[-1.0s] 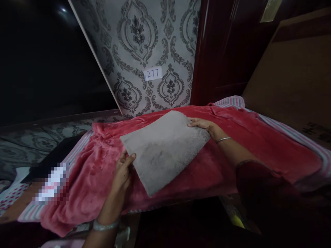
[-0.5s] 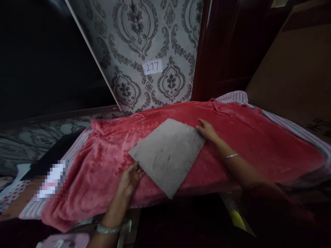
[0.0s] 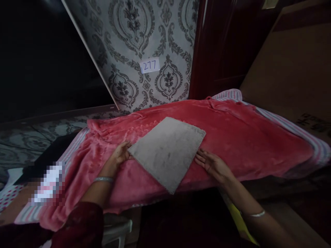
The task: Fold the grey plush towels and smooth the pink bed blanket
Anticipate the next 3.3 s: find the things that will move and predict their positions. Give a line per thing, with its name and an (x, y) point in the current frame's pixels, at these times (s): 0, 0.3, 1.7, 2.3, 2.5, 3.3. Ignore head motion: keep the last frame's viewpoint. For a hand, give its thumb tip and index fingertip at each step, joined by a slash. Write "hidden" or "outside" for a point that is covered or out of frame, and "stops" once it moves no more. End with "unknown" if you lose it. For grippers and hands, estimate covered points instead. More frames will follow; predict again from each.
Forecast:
grey plush towel: (168, 152) (166, 149) (231, 139) hidden hidden hidden
left hand: (132, 142)/(137, 144) (141, 137)/(144, 138) (219, 106)/(217, 104) unknown
right hand: (203, 152)/(201, 152) (193, 152)/(191, 147) (325, 164)/(319, 132) unknown

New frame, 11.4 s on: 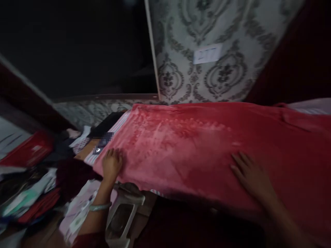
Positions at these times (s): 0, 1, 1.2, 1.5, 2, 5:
pink plush blanket: (207, 152) (205, 139) (204, 138) (205, 138) (219, 138) (232, 133)
left hand: (123, 153)/(124, 149) (222, 133)/(220, 126) stops

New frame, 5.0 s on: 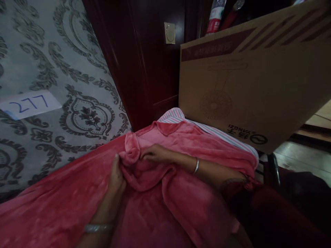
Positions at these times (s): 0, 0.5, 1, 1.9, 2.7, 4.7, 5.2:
pink plush blanket: (129, 196) (128, 184) (129, 181) (133, 178) (115, 211) (130, 192) (130, 190)
right hand: (145, 157)/(139, 159) (173, 120)/(170, 120) (172, 120)/(172, 116) (190, 126)/(193, 125) (143, 178)/(141, 149) (176, 121)/(177, 120) (170, 115)/(171, 115)

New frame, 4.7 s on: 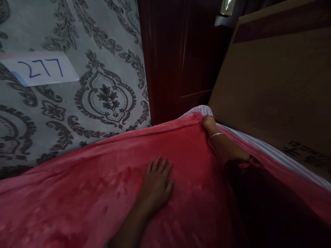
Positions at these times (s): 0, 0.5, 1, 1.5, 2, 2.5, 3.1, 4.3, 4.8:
pink plush blanket: (137, 189) (137, 188) (135, 189) (137, 199) (144, 189) (148, 184) (152, 181) (153, 175) (153, 176)
left hand: (170, 179)/(171, 164) (170, 179)/(171, 164) (170, 178)/(171, 163) (171, 172)/(171, 159) stops
right hand: (202, 119)/(203, 119) (195, 111)/(196, 112) (204, 114)/(202, 113) (242, 181)/(256, 196) outside/(309, 182) (304, 175)/(301, 177) (250, 147)/(251, 149) (232, 135)/(233, 136) (224, 124)/(227, 129)

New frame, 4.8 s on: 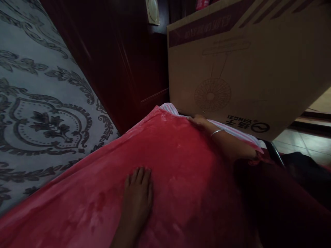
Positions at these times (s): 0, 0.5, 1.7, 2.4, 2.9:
pink plush blanket: (140, 189) hidden (142, 190) (143, 190) (143, 197)
left hand: (148, 182)/(151, 170) (149, 184)/(152, 172) (152, 178)/(153, 168) (151, 178)/(153, 168) (159, 184)/(154, 167)

